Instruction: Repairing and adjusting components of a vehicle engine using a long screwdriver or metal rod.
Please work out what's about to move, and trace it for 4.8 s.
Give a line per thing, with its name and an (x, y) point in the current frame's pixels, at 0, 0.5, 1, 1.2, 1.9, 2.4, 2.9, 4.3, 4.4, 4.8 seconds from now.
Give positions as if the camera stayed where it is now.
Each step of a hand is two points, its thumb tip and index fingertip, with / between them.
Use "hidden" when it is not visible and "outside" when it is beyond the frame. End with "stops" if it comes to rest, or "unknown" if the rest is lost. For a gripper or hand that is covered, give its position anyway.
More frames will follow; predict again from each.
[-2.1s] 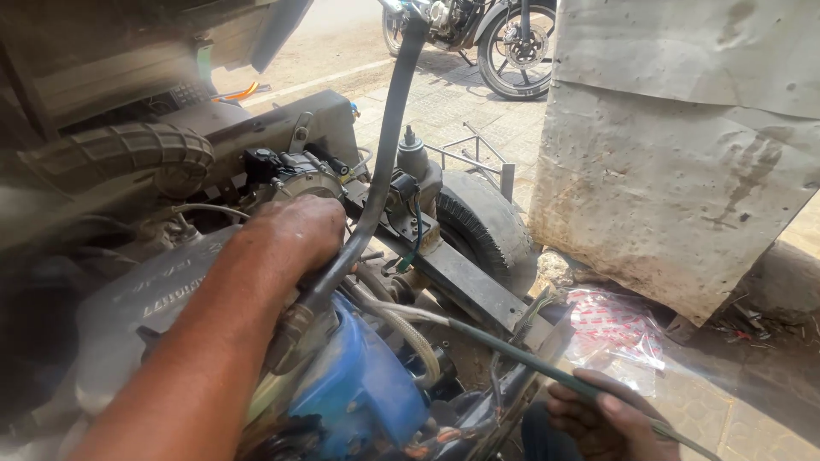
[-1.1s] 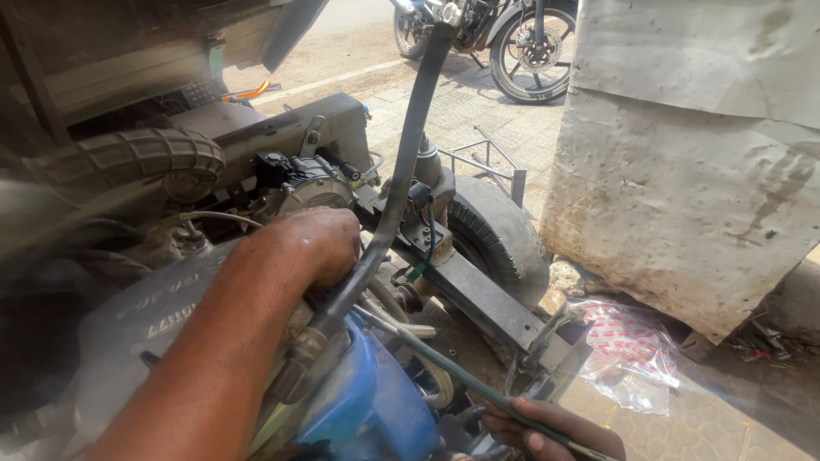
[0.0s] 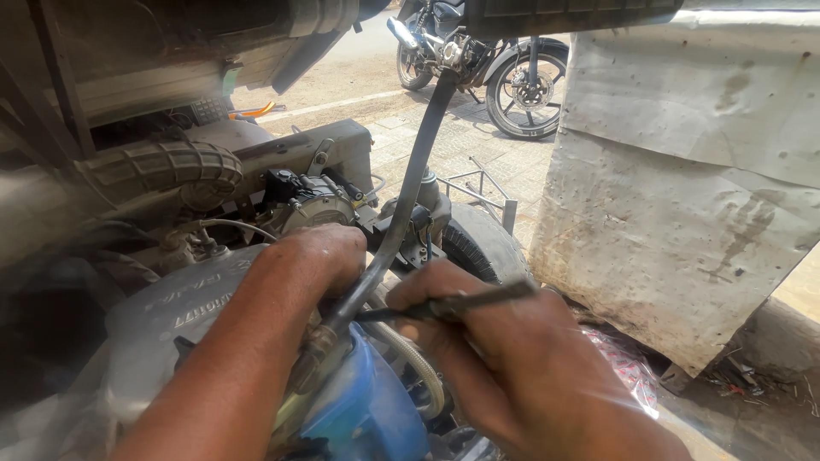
long metal rod tool with green sleeve: (436, 309) (500, 330) (474, 326) (502, 349) (519, 296) (488, 324) (497, 325) (498, 305) (443, 258) (504, 282)
left hand: (341, 279)/(349, 278) (354, 274)/(366, 267) (349, 293)/(346, 274) (337, 285)/(342, 267) (347, 287)/(354, 270) (361, 275)/(354, 275) (332, 288)/(346, 254) (332, 285)/(342, 270) stops
right hand: (415, 340)/(402, 309) (473, 344)/(464, 327) (503, 332)/(495, 324) (506, 351)/(497, 338) (498, 296)/(492, 294) (510, 324)/(496, 321) (499, 318)/(490, 318) (470, 305)/(467, 301) (405, 277)/(412, 272) (485, 286)/(481, 280)

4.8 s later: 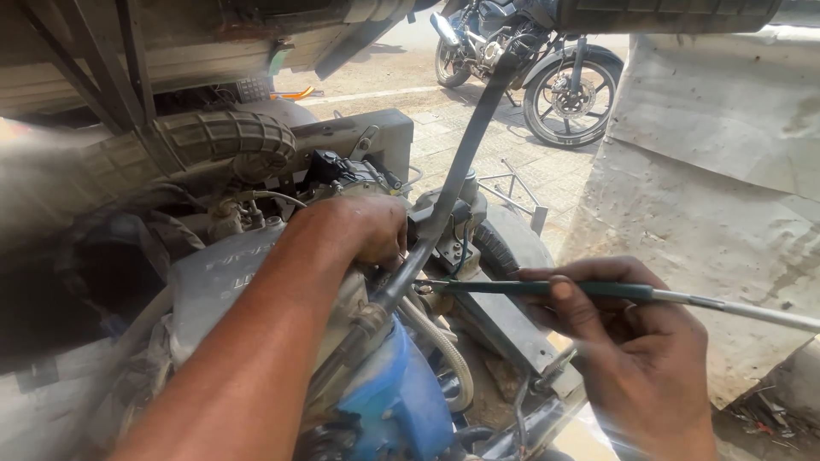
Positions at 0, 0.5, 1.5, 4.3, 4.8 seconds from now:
long metal rod tool with green sleeve: (577, 289) (535, 330) (498, 332) hidden hidden
left hand: (389, 272)/(395, 258) (387, 274)/(388, 267) (373, 262)/(386, 257) (372, 281)/(377, 276) (368, 291)/(374, 284)
right hand: (556, 291)/(550, 284) (546, 324)/(533, 322) (524, 331)/(505, 330) unknown

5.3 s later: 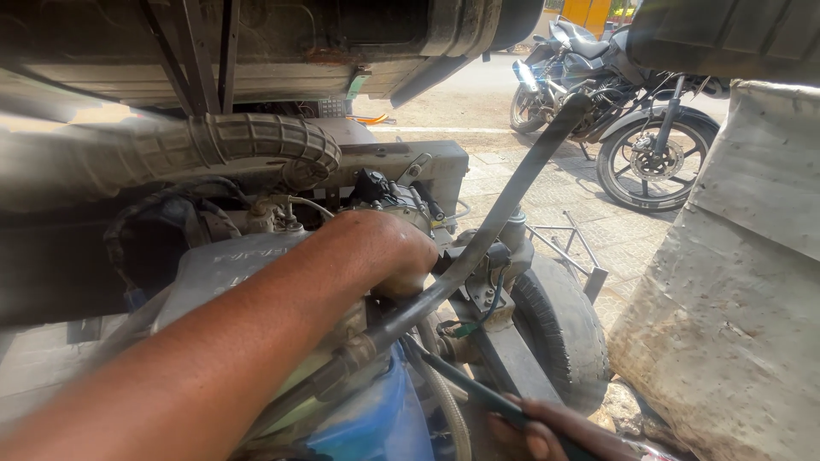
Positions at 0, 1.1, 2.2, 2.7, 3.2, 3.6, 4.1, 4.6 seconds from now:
long metal rod tool with green sleeve: hidden (561, 410) (544, 393) (523, 252) (581, 385) (572, 407) (533, 244) (530, 392)
left hand: (418, 320)/(426, 313) (407, 299)/(419, 293) (403, 299)/(415, 291) (404, 303)/(414, 292) (405, 305)/(412, 290) (403, 300)/(413, 293) (409, 303)/(417, 293) (404, 302)/(407, 294)

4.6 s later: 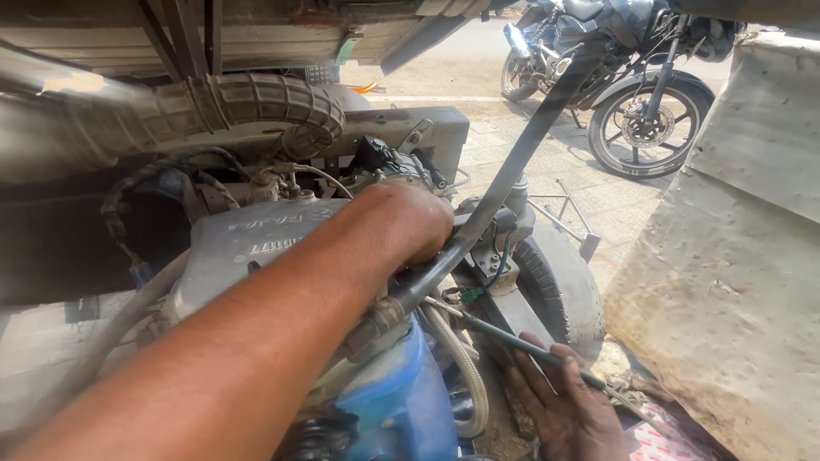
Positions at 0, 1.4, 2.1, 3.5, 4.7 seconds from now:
long metal rod tool with green sleeve: (545, 355) (609, 346) (665, 306) (597, 357) (620, 356)
left hand: (417, 267)/(419, 259) (418, 264)/(421, 259) (436, 263)/(439, 262) (416, 256)/(429, 250) (422, 256)/(428, 250)
right hand: (581, 362)/(560, 351) (617, 336)/(590, 329) (655, 292)/(629, 291) (623, 361)/(598, 348) (624, 347)/(601, 335)

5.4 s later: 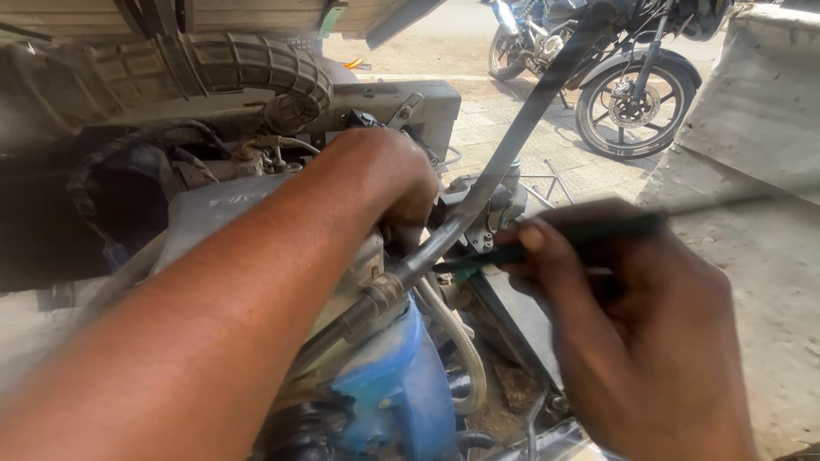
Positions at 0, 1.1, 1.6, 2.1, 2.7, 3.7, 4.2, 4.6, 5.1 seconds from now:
long metal rod tool with green sleeve: (583, 234) (592, 346) (586, 214) (550, 342) (541, 156) (576, 345) (598, 332) (520, 131) (592, 342)
left hand: (397, 260)/(411, 258) (401, 272)/(401, 258) (425, 249)/(420, 250) (428, 255)/(433, 252) (422, 259)/(431, 248) (406, 239)/(423, 238) (410, 243)/(424, 248) (416, 241)/(430, 243) (409, 249)/(425, 254)
right hand: (543, 233)/(533, 243) (587, 335)/(564, 325) (542, 229)/(536, 235) (580, 342)/(556, 327) (498, 196)/(518, 228) (589, 337)/(564, 324) (592, 325)/(569, 315) (495, 150)/(515, 190) (593, 334)/(570, 323)

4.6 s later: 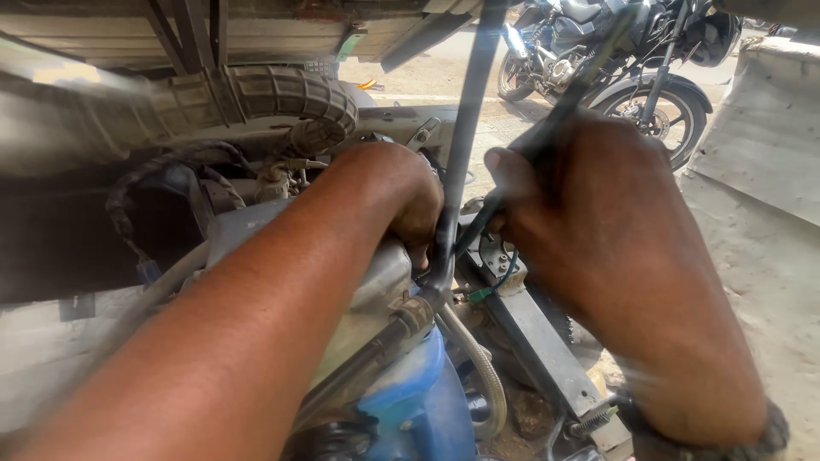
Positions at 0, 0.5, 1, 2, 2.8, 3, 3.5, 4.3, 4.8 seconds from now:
long metal rod tool with green sleeve: (532, 147) (601, 357) (617, 353) (543, 366) (519, 145) (612, 276) (563, 361) (575, 256) (558, 365)
left hand: (425, 254)/(438, 256) (418, 262)/(432, 267) (419, 271)/(430, 269) (412, 256)/(426, 255) (413, 264)/(418, 257) (427, 267)/(430, 261) (412, 290)/(405, 270) (419, 265)/(419, 260) (407, 271)/(411, 270)
right hand: (507, 165)/(526, 205) (602, 349)/(578, 338) (601, 341)/(579, 330) (559, 367)/(539, 353) (492, 178)/(514, 201) (553, 278)/(542, 276) (567, 354)/(547, 346) (538, 254)/(534, 257) (552, 357)/(538, 344)

